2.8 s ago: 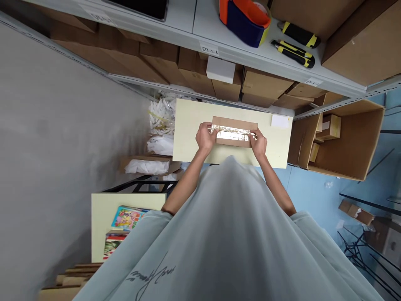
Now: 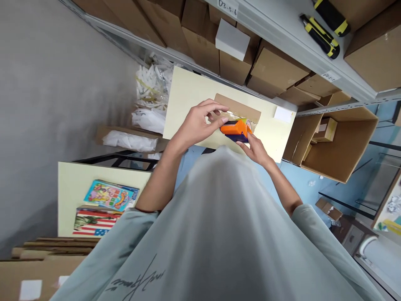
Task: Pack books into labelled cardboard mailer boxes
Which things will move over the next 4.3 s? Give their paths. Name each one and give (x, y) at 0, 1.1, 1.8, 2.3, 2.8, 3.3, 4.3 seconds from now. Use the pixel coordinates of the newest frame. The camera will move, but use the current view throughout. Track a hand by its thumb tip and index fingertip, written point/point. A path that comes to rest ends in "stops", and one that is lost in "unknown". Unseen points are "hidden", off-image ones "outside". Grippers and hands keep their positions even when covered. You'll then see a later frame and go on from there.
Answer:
brown cardboard mailer box: (239, 112) (239, 112) (239, 112) (239, 112) (234, 119) stops
orange and blue tape dispenser: (236, 130) (235, 134) (246, 115) (244, 117) (261, 126) (276, 134) (264, 132)
left hand: (228, 119)/(227, 112) (214, 118)/(213, 120) (194, 98)/(193, 98) (204, 107)/(204, 107) (217, 109)/(214, 108) stops
right hand: (236, 142)/(237, 138) (231, 139)/(241, 144) (238, 120)/(254, 127) (234, 120)/(251, 126) unknown

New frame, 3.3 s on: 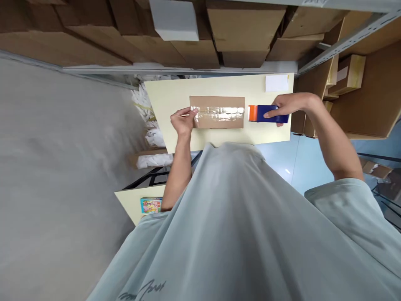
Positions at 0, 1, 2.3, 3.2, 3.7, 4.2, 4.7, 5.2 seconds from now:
brown cardboard mailer box: (217, 112) (217, 112) (218, 119) (220, 111) (206, 100) (199, 108) stops
orange and blue tape dispenser: (268, 114) (259, 113) outside outside outside outside outside outside
left hand: (196, 110)/(193, 110) (195, 110)/(192, 109) (191, 68)/(177, 36) (204, 112)/(201, 112) (191, 120)/(188, 112) (188, 127)/(178, 113) (153, 10)/outside (146, 61)/(132, 25)
right hand: (260, 120)/(269, 120) (255, 118)/(259, 119) outside (239, 110)/(242, 108) (232, 115)/(234, 113) (222, 130)/(227, 114) outside outside

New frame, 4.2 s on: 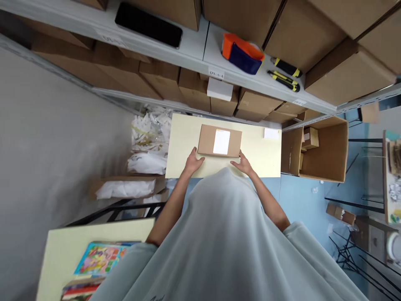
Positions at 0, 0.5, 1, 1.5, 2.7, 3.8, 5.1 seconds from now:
orange and blue tape dispenser: (242, 54) (242, 54) (236, 56) (246, 146) (255, 166) (255, 155) (243, 165)
left hand: (204, 155)/(199, 143) (235, 94)/(239, 75) (225, 111)/(225, 97) (244, 156)/(240, 154) (254, 167)/(252, 167) (223, 152)/(221, 157) (233, 152)/(222, 144)
right hand: (232, 161)/(236, 149) (239, 80)/(252, 57) (241, 70)/(246, 56) (246, 156)/(238, 150) (259, 176)/(255, 170) (256, 160)/(258, 158) (244, 172)/(245, 169)

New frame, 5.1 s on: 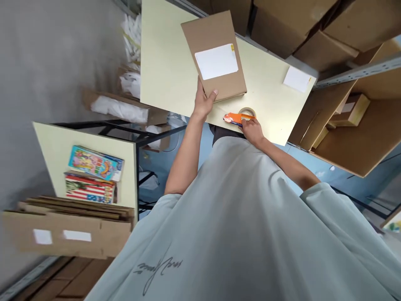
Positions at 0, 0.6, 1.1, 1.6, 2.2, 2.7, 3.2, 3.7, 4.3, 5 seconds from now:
brown cardboard mailer box: (214, 57) (218, 61) (220, 68) (222, 79) (224, 91) (225, 90) (211, 86) (215, 87) (213, 88) (220, 92)
orange and blue tape dispenser: (239, 118) (281, 103) (256, 88) (234, 113) (260, 122) (262, 101) (237, 119) (263, 121) (265, 94) hidden
left hand: (224, 88)/(212, 71) (224, 89)/(212, 75) (218, 96)/(211, 81) unknown
right hand: (238, 126)/(240, 123) (278, 109)/(282, 111) (261, 97)/(259, 95) (242, 119)/(235, 112) (263, 128)/(260, 125) (267, 110)/(264, 106) (241, 126)/(237, 122) (267, 126)/(262, 124) (260, 103)/(261, 100) unknown

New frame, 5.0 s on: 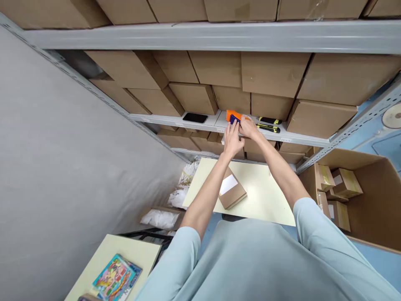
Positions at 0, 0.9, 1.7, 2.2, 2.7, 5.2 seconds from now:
brown cardboard mailer box: (231, 187) (233, 183) (234, 188) (241, 190) (260, 187) (258, 185)
left hand: (241, 140)/(239, 122) (245, 196)/(242, 187) (250, 192)/(246, 184) (224, 181)/(224, 186) (250, 195)/(247, 194) (282, 162)/(279, 167)
right hand: (240, 125)/(242, 119) (251, 195)/(251, 192) (252, 189)/(250, 189) (258, 191)/(257, 191) (275, 188)/(275, 186) (277, 167)/(279, 166)

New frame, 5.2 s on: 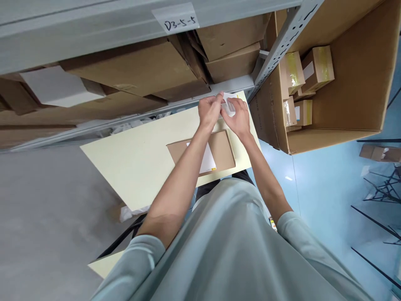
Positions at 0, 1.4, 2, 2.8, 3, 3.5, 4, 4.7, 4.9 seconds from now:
white adhesive label: (228, 105) (256, 102) (249, 140) (187, 238) (184, 262) (194, 262) (174, 273) (104, 285) (72, 282)
label backing paper: hidden hidden hidden hidden hidden hidden hidden (107, 269) (98, 245)
left hand: (225, 93)/(225, 104) (242, 122)/(240, 102) (246, 135)/(258, 138) (183, 270)/(199, 230) (193, 288)/(200, 253) (206, 281)/(205, 254) (190, 282)/(190, 257) (131, 270)/(139, 261) (94, 257)/(99, 254)
right hand: (220, 106)/(224, 100) (267, 93)/(263, 101) (245, 152)/(243, 148) (194, 253)/(179, 208) (194, 271)/(175, 218) (199, 275)/(185, 212) (186, 284)/(176, 224) (101, 300)/(144, 260) outside/(96, 276)

